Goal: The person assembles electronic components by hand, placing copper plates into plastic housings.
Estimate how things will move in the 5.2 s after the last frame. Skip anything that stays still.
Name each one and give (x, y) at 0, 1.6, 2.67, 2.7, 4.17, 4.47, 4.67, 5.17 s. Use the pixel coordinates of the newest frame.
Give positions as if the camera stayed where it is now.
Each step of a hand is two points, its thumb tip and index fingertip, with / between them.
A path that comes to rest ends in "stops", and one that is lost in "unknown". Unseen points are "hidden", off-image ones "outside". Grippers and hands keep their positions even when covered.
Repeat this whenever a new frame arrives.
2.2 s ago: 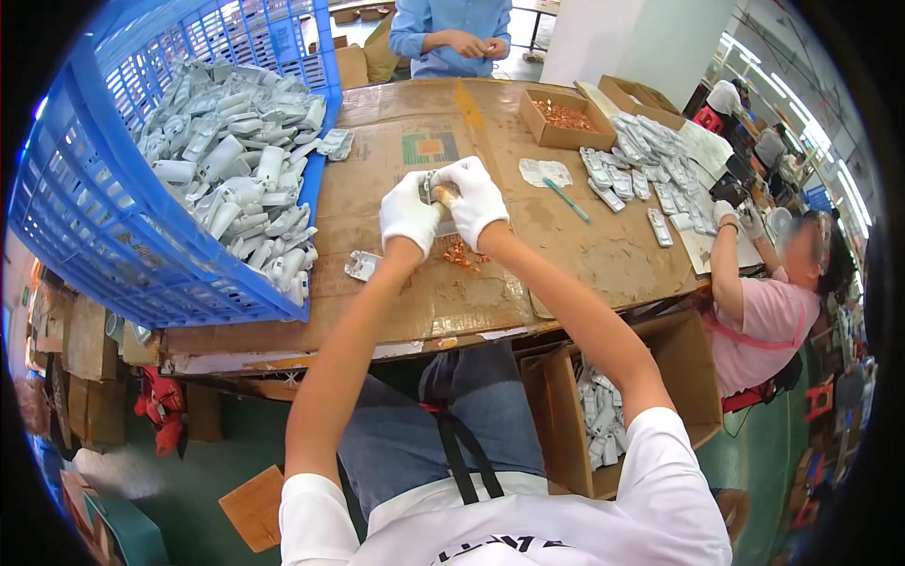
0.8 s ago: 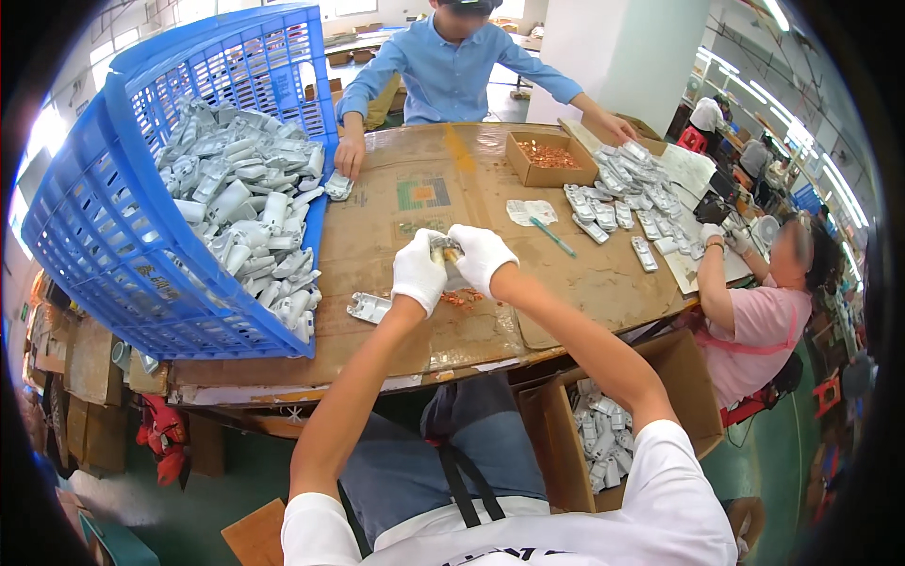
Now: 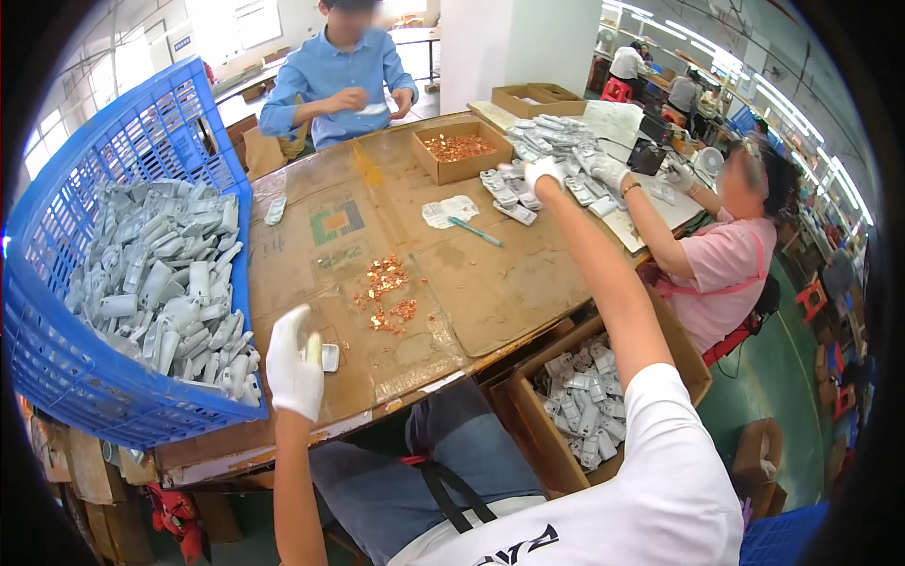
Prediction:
white plastic housing: hidden (329, 295) (361, 303) (362, 303) (375, 299) hidden hidden hidden
left hand: (309, 344)/(300, 315) (330, 287)/(320, 270) (366, 302)/(344, 278) (364, 301)/(342, 277) (361, 287)/(356, 277) (333, 319)/(324, 291) (325, 381)/(321, 365) (293, 389)/(276, 368)
right hand: (513, 178)/(534, 165) (413, 252)/(402, 251) (377, 270)/(371, 266) (371, 281)/(364, 277) (378, 295)/(372, 281) (542, 166)/(544, 169) (454, 162)/(453, 140) (248, 315)/(245, 314)

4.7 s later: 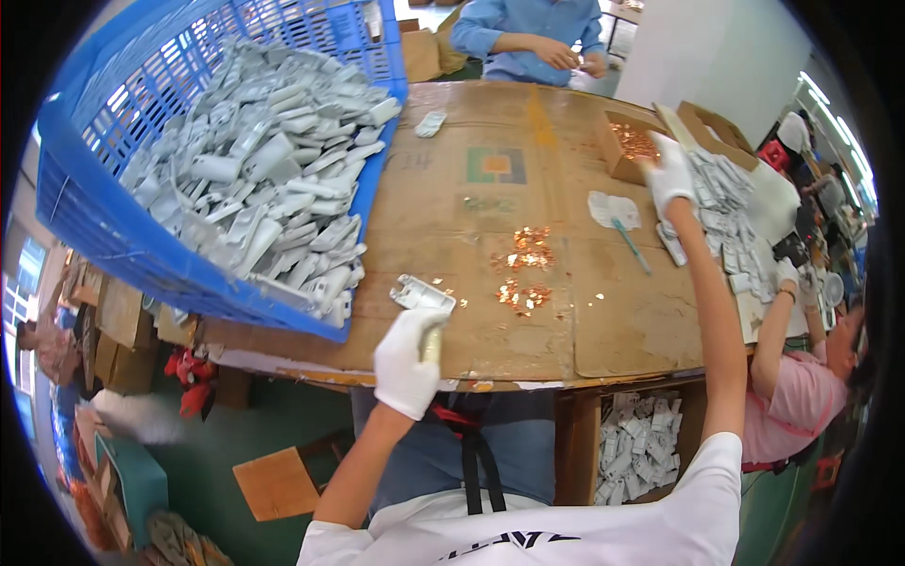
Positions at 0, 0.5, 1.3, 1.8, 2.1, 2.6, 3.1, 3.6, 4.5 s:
white plastic housing: hidden hidden (447, 319) (460, 331) (473, 310) (510, 289) (505, 285) (514, 288) hidden
left hand: (433, 331)/(438, 316) (392, 321)/(383, 294) (451, 320)/(454, 293) (460, 337)/(468, 317) (467, 310)/(474, 303) (511, 292)/(502, 256) (506, 288)/(494, 260) (504, 278)/(506, 267) (395, 422)/(402, 409)
right hand: (637, 165)/(644, 143) (370, 223)/(366, 220) (548, 239)/(544, 235) (544, 234)/(538, 229) (542, 238)/(533, 231) (525, 268)/(522, 255) (505, 268)/(506, 255) (516, 279)/(518, 269) (712, 178)/(726, 164)

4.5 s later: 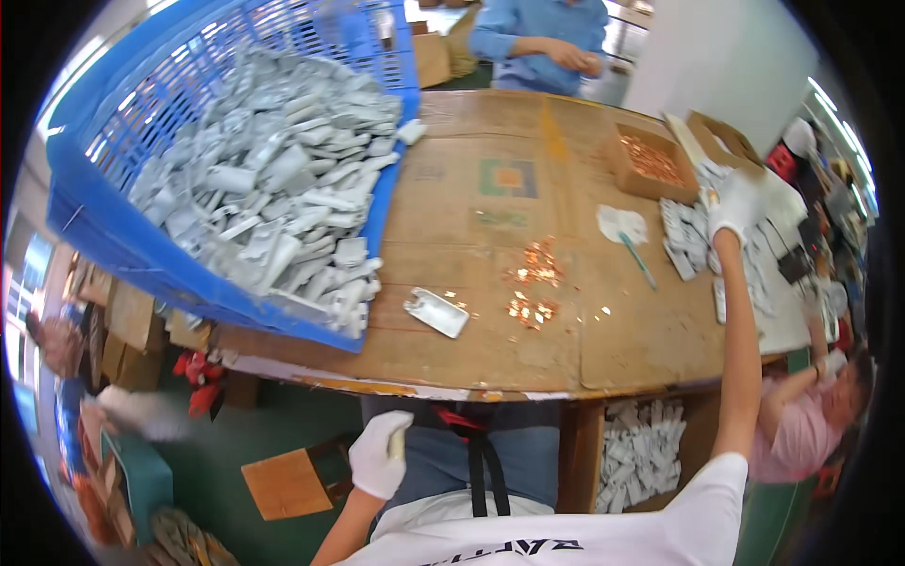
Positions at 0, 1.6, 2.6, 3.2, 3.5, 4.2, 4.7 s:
white plastic housing: hidden (440, 390) (491, 341) (493, 359) (505, 355) hidden hidden
left hand: (409, 426)/(416, 414) (446, 404)/(446, 363) (498, 340)/(487, 306) (493, 360)/(488, 328) (495, 344)/(499, 329) (512, 231)/(502, 209) (506, 226)/(500, 214)
right hand: (731, 199)/(745, 185) (577, 284)/(573, 279) (500, 330)/(498, 318) (501, 343)/(507, 325) (515, 345)/(513, 332) (687, 231)/(688, 233) (574, 276)/(567, 268)

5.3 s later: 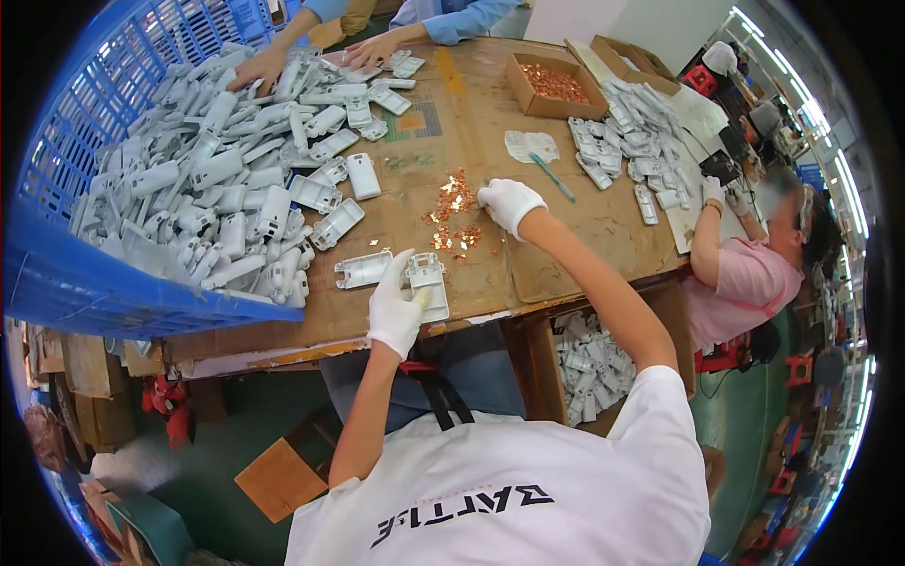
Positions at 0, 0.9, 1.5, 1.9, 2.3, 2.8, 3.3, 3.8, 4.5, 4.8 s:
white plastic housing: (427, 286) (428, 287) (427, 272) (432, 270) (444, 262) (448, 264) (454, 244) hidden hidden hidden
white plastic housing: (363, 175) (363, 175) (363, 175) (363, 175) (363, 175) (363, 175) (363, 175) (381, 192) (411, 219) (414, 240)
left hand: (426, 292)/(410, 252) (434, 286)/(414, 247) (444, 264)/(425, 242) (443, 271)/(432, 244) (441, 258)/(435, 231) (442, 252)/(440, 238) (449, 233)/(450, 223) (359, 170)/(349, 165) (407, 204)/(415, 197) (410, 214)/(425, 217)
right hand: (492, 207)/(491, 207) (501, 210)/(498, 204) (441, 255)/(438, 246) (445, 254)/(443, 240) (453, 246)/(451, 231) (460, 252)/(462, 244) (462, 236)/(462, 229) (525, 162)/(519, 153) (489, 208)/(484, 206) (496, 205)/(487, 201)

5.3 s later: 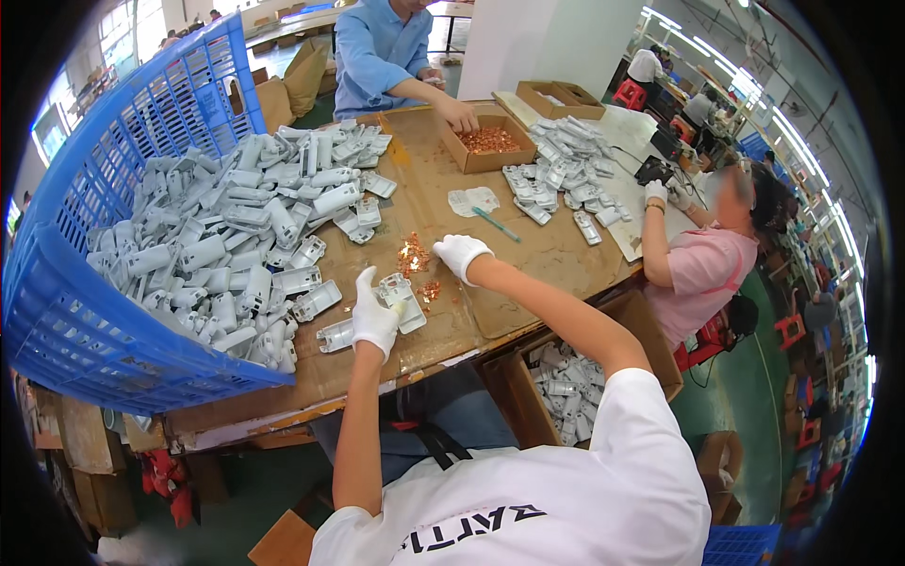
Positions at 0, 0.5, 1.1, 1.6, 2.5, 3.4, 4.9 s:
white plastic housing: (317, 300) (317, 300) (317, 300) (317, 300) (320, 296) (353, 296) (359, 272)
left hand: (398, 305)/(372, 271) (410, 290)/(393, 273) (410, 287)/(396, 269) (402, 289)/(401, 280) (310, 299)/(312, 297) (354, 282)/(340, 251) (359, 270)/(351, 261)
right hand: (451, 262)/(446, 255) (415, 281)/(413, 276) (409, 283)/(411, 272) (419, 285)/(414, 276) (467, 220)/(467, 210) (437, 267)/(431, 264) (398, 275)/(396, 273)

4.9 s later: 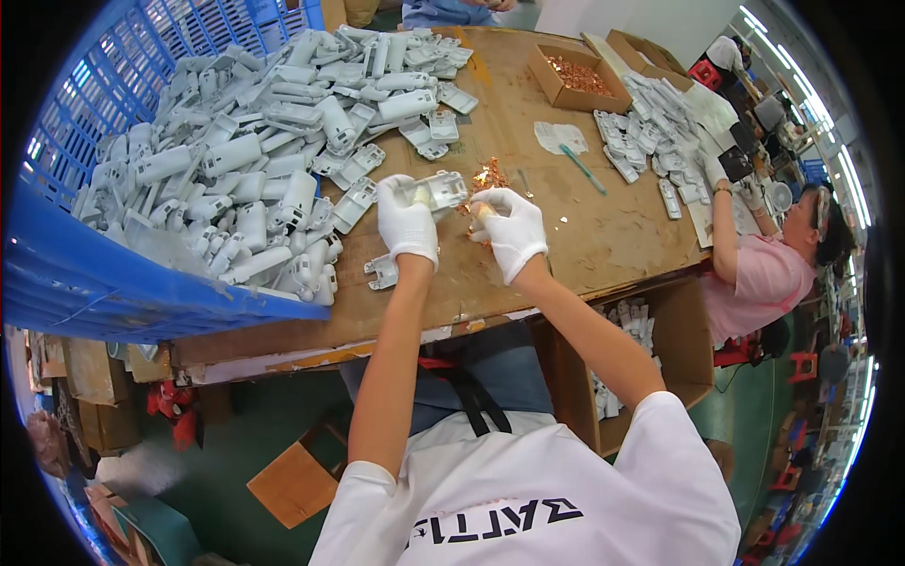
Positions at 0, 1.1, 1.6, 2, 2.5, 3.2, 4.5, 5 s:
white plastic housing: (436, 194) (446, 198) (464, 213) (479, 207) (496, 195) hidden hidden hidden
small copper plate: (465, 208) (447, 192) (466, 199) hidden hidden hidden hidden hidden
left hand: (426, 191)/(418, 179) (452, 196)/(435, 186) (464, 213)/(456, 186) (462, 200)/(465, 173) (486, 183)/(482, 173) (356, 417)/(358, 401) (350, 400)/(350, 400) (339, 381)/(344, 382)
right hand: (473, 205)/(471, 202) (450, 192)/(467, 189) (467, 200)/(470, 184) (476, 197)/(476, 181) (497, 194)/(496, 180) (635, 123)/(648, 104) (479, 280)/(479, 281) (462, 253)/(468, 253)

